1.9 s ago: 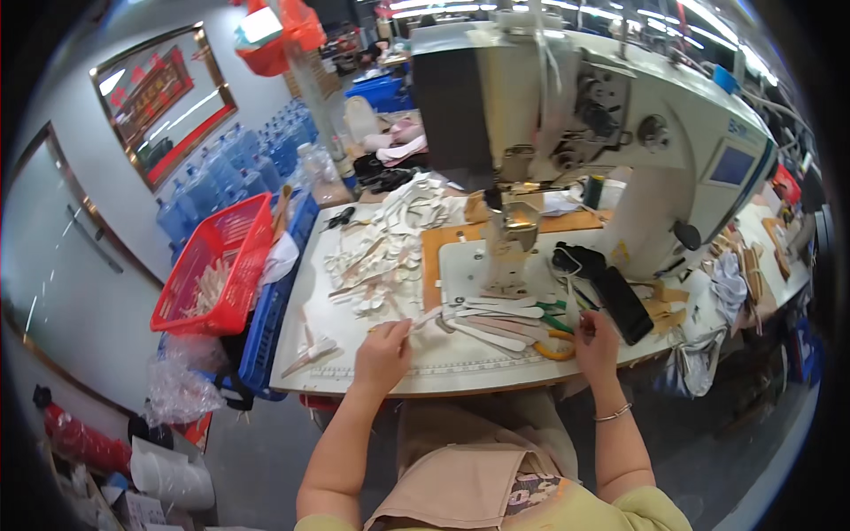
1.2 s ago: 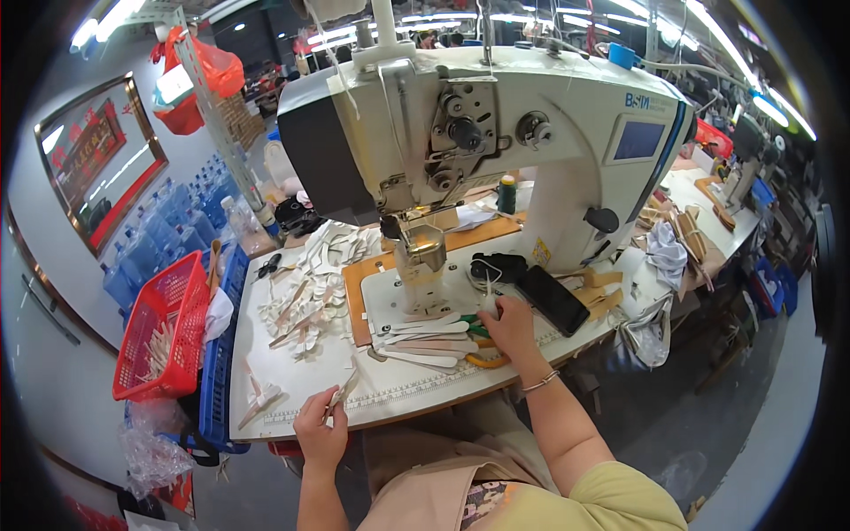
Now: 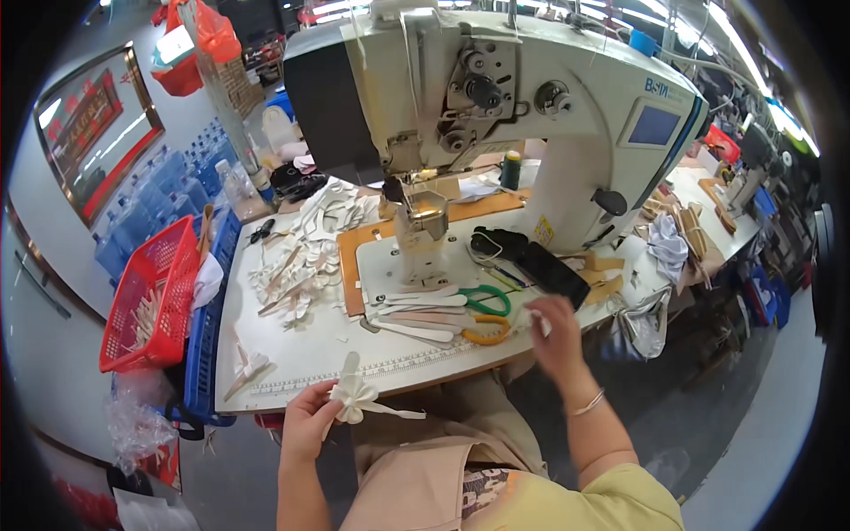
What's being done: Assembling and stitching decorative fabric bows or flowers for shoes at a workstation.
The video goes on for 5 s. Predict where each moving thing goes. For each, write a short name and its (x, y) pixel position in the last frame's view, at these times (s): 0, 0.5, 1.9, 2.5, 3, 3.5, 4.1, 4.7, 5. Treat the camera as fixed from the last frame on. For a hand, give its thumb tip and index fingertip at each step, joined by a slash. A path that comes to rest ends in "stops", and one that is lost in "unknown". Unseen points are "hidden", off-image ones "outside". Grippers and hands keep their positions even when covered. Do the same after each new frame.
small translucent glue bottle: (539, 320) (538, 294) (326, 319) (326, 319) (326, 319) (326, 314) (320, 370) (311, 370) (304, 366)
white fabric flower with straps: (353, 396) (367, 413) (359, 360) (348, 351) (278, 389) (273, 397) (298, 399) (315, 401) (315, 399)
left hand: (339, 401)/(338, 382) (353, 418)/(353, 402) (345, 372)/(348, 369) (304, 380)/(290, 374) (278, 393)/(275, 380) (289, 402)/(284, 391) (306, 407)/(296, 393) (321, 410)/(314, 398) (321, 410)/(315, 396)
right hand: (540, 321)/(532, 309) (545, 300)/(536, 287) (353, 372)/(352, 368) (357, 336)/(356, 351) (343, 323)/(347, 308) (336, 319)/(329, 308) (361, 359)/(338, 354) (347, 355)/(328, 346) (334, 351)/(318, 350)

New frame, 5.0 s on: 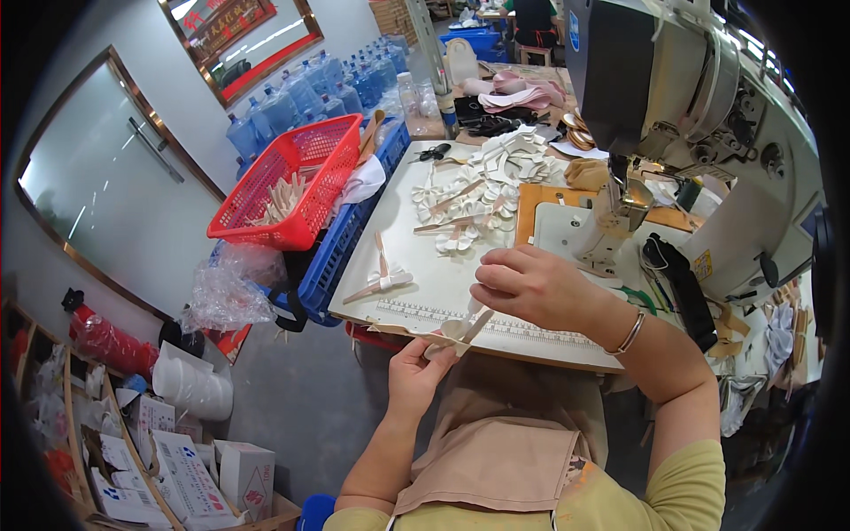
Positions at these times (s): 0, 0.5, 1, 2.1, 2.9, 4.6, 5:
small translucent glue bottle: (475, 304) (472, 303) (472, 306) (639, 282) (670, 315) stops
white fabric flower with straps: (449, 337) (451, 338) (454, 341) (365, 288) (372, 282) stops
white fabric flower with strap: (454, 242) (454, 242) (454, 242) (454, 242) (453, 236) (491, 331) (496, 327)
left hand: (450, 350)/(448, 334) (453, 351)/(450, 334) (455, 353)/(453, 336) (358, 288)/(352, 278) (450, 222)/(439, 215) (446, 348)/(444, 338) (498, 332)/(495, 315)
right hand: (501, 299)/(487, 292) (497, 297)/(482, 291) (497, 301)/(483, 299) (639, 290)/(643, 283) (662, 328)/(676, 317) (496, 347)/(486, 314) (509, 329)/(503, 318)

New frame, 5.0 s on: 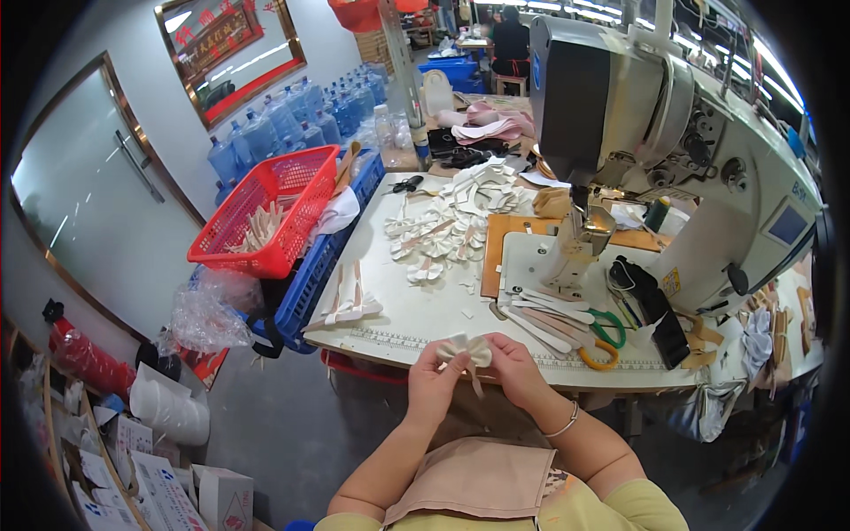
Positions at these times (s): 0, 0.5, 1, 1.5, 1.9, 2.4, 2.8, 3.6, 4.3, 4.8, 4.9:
small translucent glue bottle: (641, 336) (641, 336) (641, 336) (641, 336) (641, 336) (641, 336) (641, 336) (639, 336) (550, 339) (521, 342) (520, 339)
white fabric flower with strap: (466, 352) (475, 341) (470, 345) (464, 342) (470, 343) (429, 337) (462, 362) (445, 350) (464, 355) (465, 359) (468, 361)
left hand: (468, 357)/(466, 341) (458, 345)/(459, 344) (458, 338)/(457, 338) (463, 346)/(466, 337) (452, 347)/(463, 343) (434, 350)/(431, 339) (442, 369)/(458, 347) (446, 358)/(445, 346) (463, 367)/(461, 348) (464, 371)/(463, 355) (467, 373)/(466, 358)
right hand: (479, 353)/(473, 343) (485, 339)/(483, 343) (485, 335)/(485, 339) (484, 337)/(480, 344) (482, 338)/(480, 343) (548, 324)/(550, 318) (503, 345)/(500, 338) (616, 332)/(648, 325) (557, 350)/(547, 334) (545, 353)/(535, 334) (543, 348)/(533, 331)

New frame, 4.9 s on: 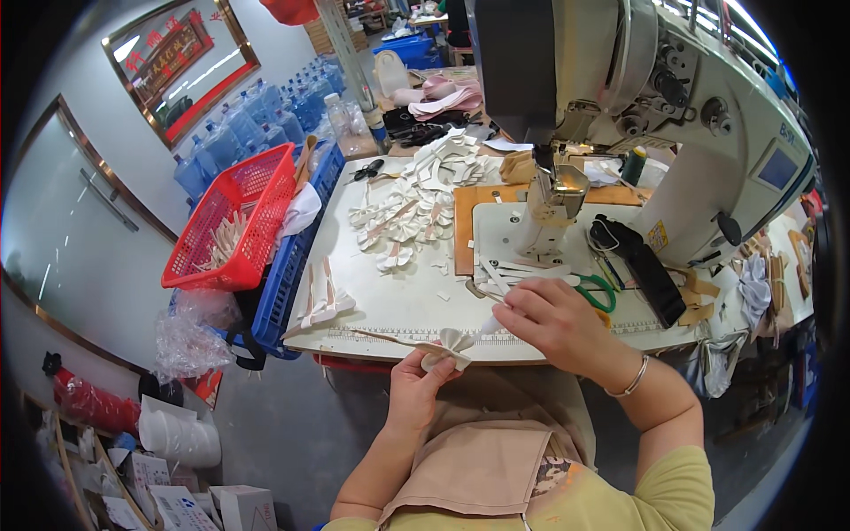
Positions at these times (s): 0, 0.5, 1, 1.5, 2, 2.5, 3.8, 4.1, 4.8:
small translucent glue bottle: (490, 325) (474, 323) (477, 328) (492, 324) (481, 331) (534, 317) hidden hidden hidden
white fabric flower with strap: (449, 348) (450, 352) (446, 352) (451, 350) (456, 355) (450, 362) (461, 334) (466, 328) (467, 358)
narrow white fabric strip: (495, 279) (495, 279) (495, 279) (495, 279) (495, 279) (495, 279) (493, 301) (499, 309) (471, 342)
left hand: (448, 361)/(445, 344) (446, 363)/(447, 347) (445, 364)/(445, 348) (456, 363)/(451, 347) (459, 367)/(456, 350) (452, 365)/(449, 359) (448, 339)/(462, 333) (447, 331)/(444, 312) (456, 345)/(452, 336)
right hand: (523, 326)/(510, 310) (504, 312)/(491, 306) (511, 318)/(496, 310) (522, 321)/(507, 310) (509, 322)/(492, 316) (556, 322)/(549, 309) (483, 319)/(478, 318) (480, 328)/(479, 327) (475, 346)/(471, 342)

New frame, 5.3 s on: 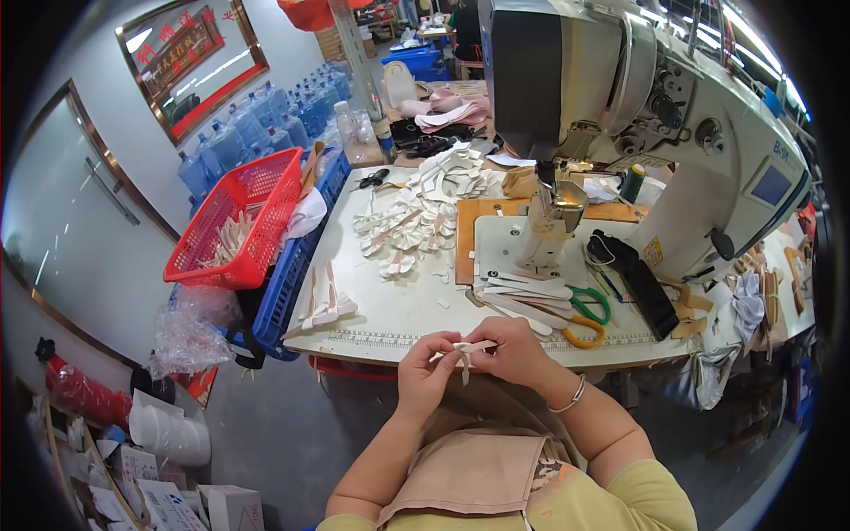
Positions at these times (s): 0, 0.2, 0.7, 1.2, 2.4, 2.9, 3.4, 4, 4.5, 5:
white fabric flower with strap: (465, 354) (462, 360) (454, 353) (453, 358) (445, 356) (323, 301) (319, 304) (326, 302) stops
white fabric flower with strap: (396, 265) (396, 265) (396, 265) (396, 265) (396, 265) (396, 265) (396, 265) (407, 245) (457, 312) (479, 314)
narrow white fabric strip: (474, 346) (474, 356) (460, 344) (455, 351) (429, 333) (298, 285) (307, 281) (306, 289) stops
left hand: (456, 354)/(454, 349) (454, 351)/(453, 352) (432, 346)/(435, 348) (436, 349)/(433, 348) (439, 360)/(423, 332) (321, 306)/(313, 296) (312, 307)/(318, 299) (396, 263)/(399, 252) (443, 313)/(441, 305) (463, 315)/(456, 313)
right hand: (472, 354)/(469, 346) (470, 357)/(469, 349) (471, 345)/(470, 334) (475, 363)/(478, 359) (452, 344)/(452, 347) (480, 344)/(476, 341) (484, 349)/(480, 342) (494, 342)/(493, 334) (469, 315)/(464, 314) (478, 305)/(479, 309)

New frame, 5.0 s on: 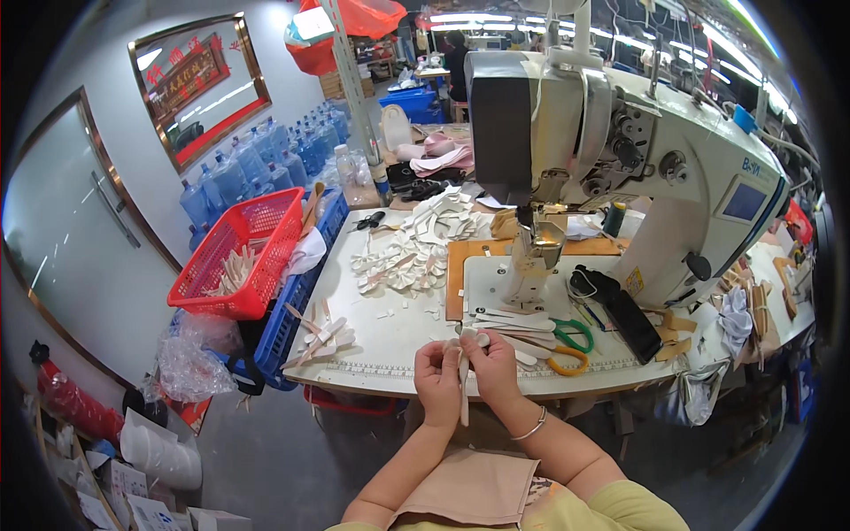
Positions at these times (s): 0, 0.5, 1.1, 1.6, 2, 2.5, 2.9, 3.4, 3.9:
white fabric flower with strap: (466, 345) (459, 350) (450, 347) (452, 355) (451, 353) (454, 353) (457, 357) (455, 360) (410, 358)
left hand: (452, 347)/(445, 345) (459, 363)/(443, 345) (430, 338)/(433, 341) (449, 346)/(448, 341) (456, 352)/(457, 348) (427, 346)/(437, 347) (441, 353)/(439, 351) (433, 358)/(430, 354) (418, 361)/(417, 348)
right hand: (466, 337)/(466, 342) (461, 340)/(460, 346) (460, 346)/(458, 349) (461, 345)/(464, 346) (466, 342)/(465, 345) (466, 350)/(466, 349) (469, 346)/(464, 348) (457, 367)/(456, 360) (546, 340)/(547, 332)

